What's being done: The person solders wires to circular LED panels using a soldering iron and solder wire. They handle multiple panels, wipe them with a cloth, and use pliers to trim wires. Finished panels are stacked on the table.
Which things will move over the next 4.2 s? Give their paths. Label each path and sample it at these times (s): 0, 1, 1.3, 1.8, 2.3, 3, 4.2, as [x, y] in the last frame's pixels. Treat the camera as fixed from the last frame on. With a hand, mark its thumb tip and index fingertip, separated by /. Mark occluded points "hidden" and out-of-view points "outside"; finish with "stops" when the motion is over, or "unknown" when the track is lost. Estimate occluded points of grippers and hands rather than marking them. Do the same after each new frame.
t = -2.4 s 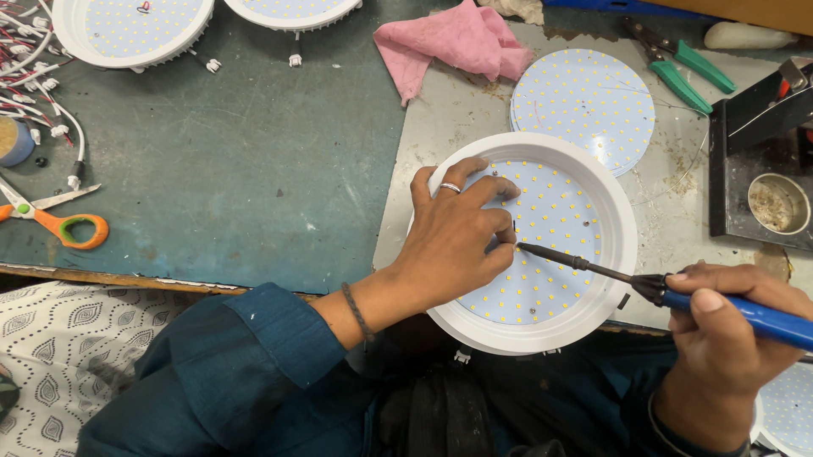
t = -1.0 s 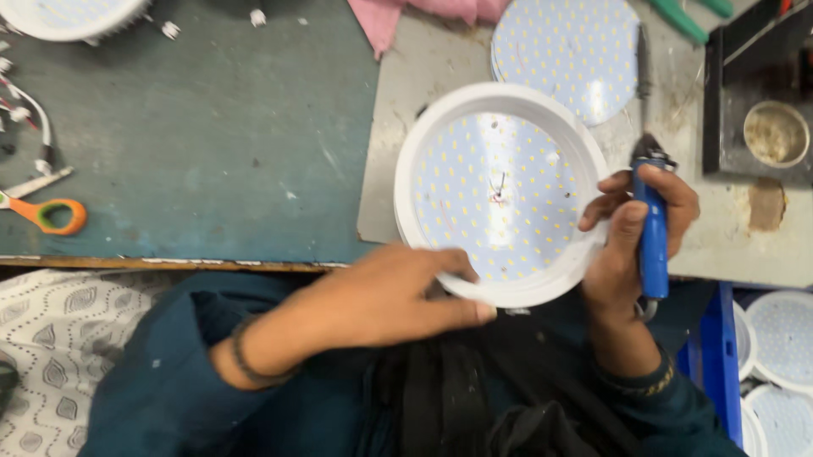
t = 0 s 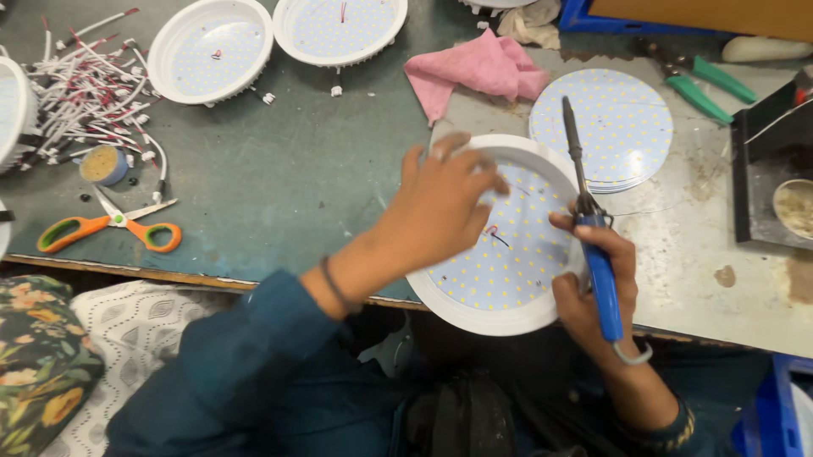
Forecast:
blue-handled soldering iron: [589, 222] [585, 233] [589, 235] [606, 246] [641, 256] [676, 271] [635, 242]
left hand: [481, 212]/[502, 188] [480, 252]/[476, 252] [478, 254]/[481, 249] [474, 248]/[472, 245] [471, 247]/[470, 247] stops
right hand: [564, 273]/[582, 234] [560, 286]/[578, 249] [555, 286]/[583, 250] [571, 285]/[607, 255] [637, 297]/[665, 253] [708, 270]/[703, 267] [658, 237]/[649, 234]

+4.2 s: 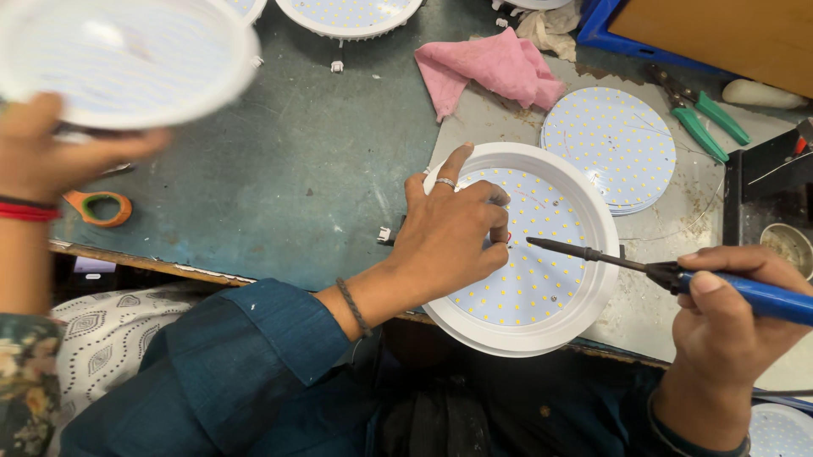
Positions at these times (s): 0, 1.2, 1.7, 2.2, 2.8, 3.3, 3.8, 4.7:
blue-handled soldering iron: [676, 278] [659, 279] [671, 280] [625, 265] [611, 260] [596, 258] [811, 339] hidden
round LED panel in white housing: [518, 246] [522, 247] [521, 247] [516, 244] outside outside stops
round LED panel in white housing: hidden hidden hidden [506, 261] [504, 262] [495, 256] [506, 249] [527, 202]
left hand: [494, 253]/[488, 251] [498, 252]/[494, 250] [498, 251]/[492, 249] [476, 175]/[473, 140] outside outside [458, 359]/[495, 248] [497, 294]/[531, 235]
right hand: [707, 278]/[690, 272] [682, 278]/[670, 271] [706, 285]/[691, 280] [590, 297]/[629, 267] [587, 304]/[612, 258] [545, 300]/[591, 260] [789, 357]/[793, 312] [760, 295]/[771, 270]

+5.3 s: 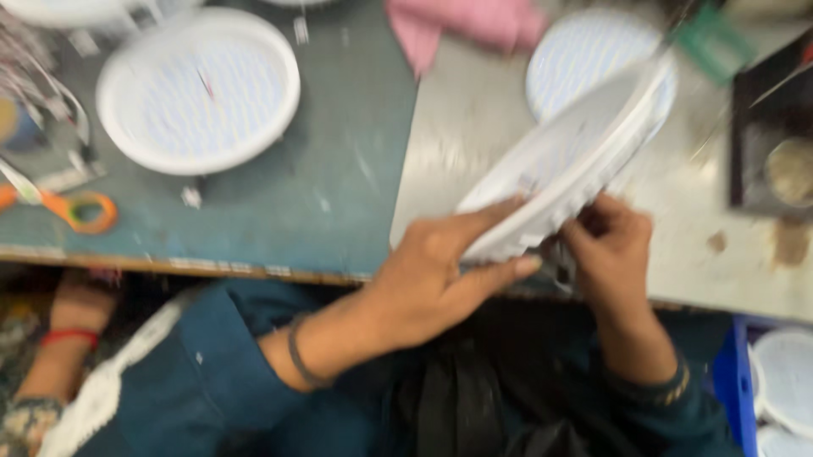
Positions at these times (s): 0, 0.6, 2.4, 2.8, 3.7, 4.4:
round LED panel in white housing: [565, 160] [543, 152] [500, 181] [492, 196] stops
pink cloth: [457, 22] [457, 22] [438, 7] [520, 136] [517, 172] outside
left hand: [523, 266]/[522, 196] [531, 244]/[524, 207] [478, 262]/[489, 219] [467, 269]/[482, 225] [466, 261]/[474, 224] [447, 262]/[483, 237]
right hand: [554, 213]/[555, 203] [554, 186]/[562, 189] [455, 20]/outside [537, 118]/[528, 118] [514, 203]/[485, 172] [547, 128]/[548, 67]

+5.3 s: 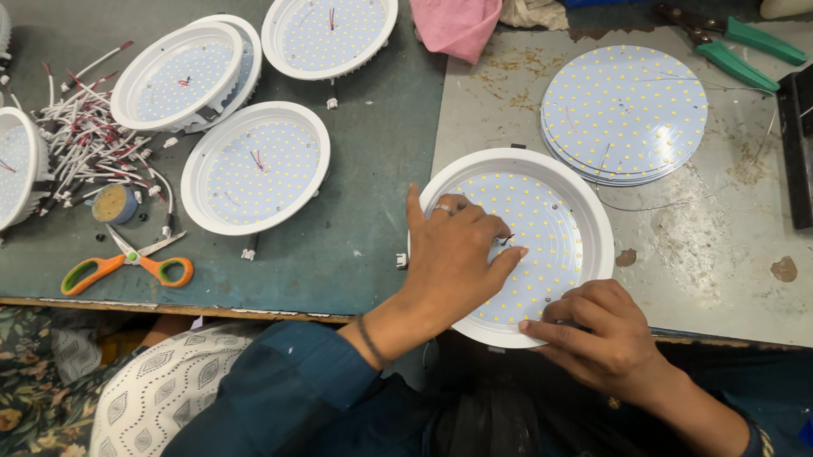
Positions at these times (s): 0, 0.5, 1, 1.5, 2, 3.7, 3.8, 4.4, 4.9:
round LED panel in white housing: [511, 248] [512, 245] [508, 244] [503, 240] [526, 254] [528, 265] [525, 264] stops
left hand: [518, 253]/[502, 237] [488, 231]/[481, 230] [503, 253]/[504, 246] [490, 252]/[485, 254] [511, 267]/[507, 262] [515, 270]/[505, 266] [515, 268]/[504, 265] [508, 262]/[508, 254] [507, 257]/[508, 253]
right hand: [539, 345]/[527, 324] [538, 343]/[523, 321] [534, 337]/[522, 322] [554, 330]/[564, 301] [583, 344]/[590, 313] unknown

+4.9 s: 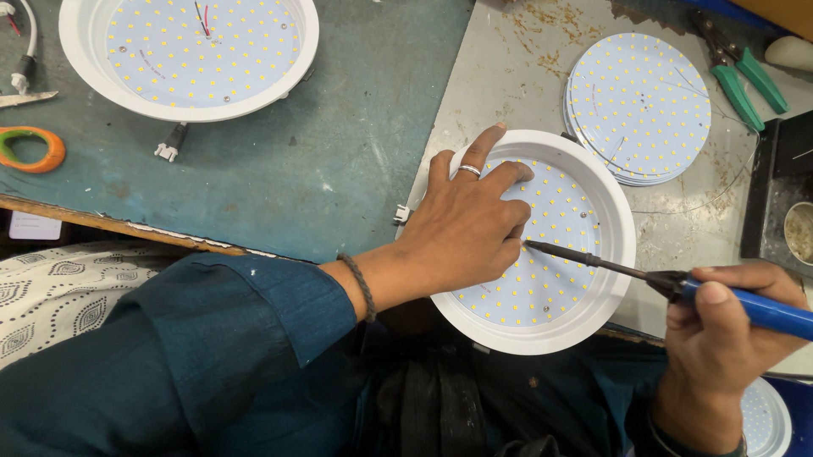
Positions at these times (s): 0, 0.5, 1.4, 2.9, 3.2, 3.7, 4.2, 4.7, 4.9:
blue-handled soldering iron: [680, 287] [679, 289] [682, 301] outside outside outside [688, 295] [687, 287] [687, 287]
right hand: [715, 285]/[707, 293] [717, 283]/[708, 293] [711, 304]/[710, 306] outside outside outside [736, 297]/[713, 299] [727, 286]/[708, 290] [732, 283]/[713, 292]

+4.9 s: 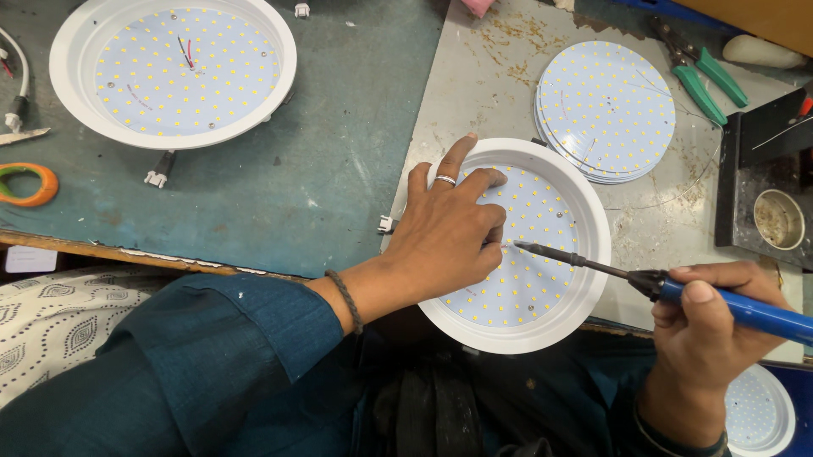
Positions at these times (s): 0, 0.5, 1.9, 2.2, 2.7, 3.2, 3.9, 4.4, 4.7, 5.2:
blue-handled soldering iron: [663, 287] [715, 273] [618, 211] [623, 206] [614, 204] [620, 204] [680, 313] [629, 293] [630, 296] [641, 298]
left hand: [488, 248]/[482, 248] [481, 322]/[495, 273] [488, 255]/[485, 249] [481, 256]/[475, 255] [497, 266]/[493, 262] [486, 261]/[477, 260] [481, 254]/[473, 254] stops
right hand: [703, 280]/[688, 290] [762, 296]/[736, 280] [576, 258]/[609, 216] [581, 258]/[614, 218] [575, 253]/[605, 214] [579, 251]/[611, 216] [736, 334]/[717, 304] [663, 282]/[651, 289] [674, 291]/[658, 297] [676, 290]/[666, 299]

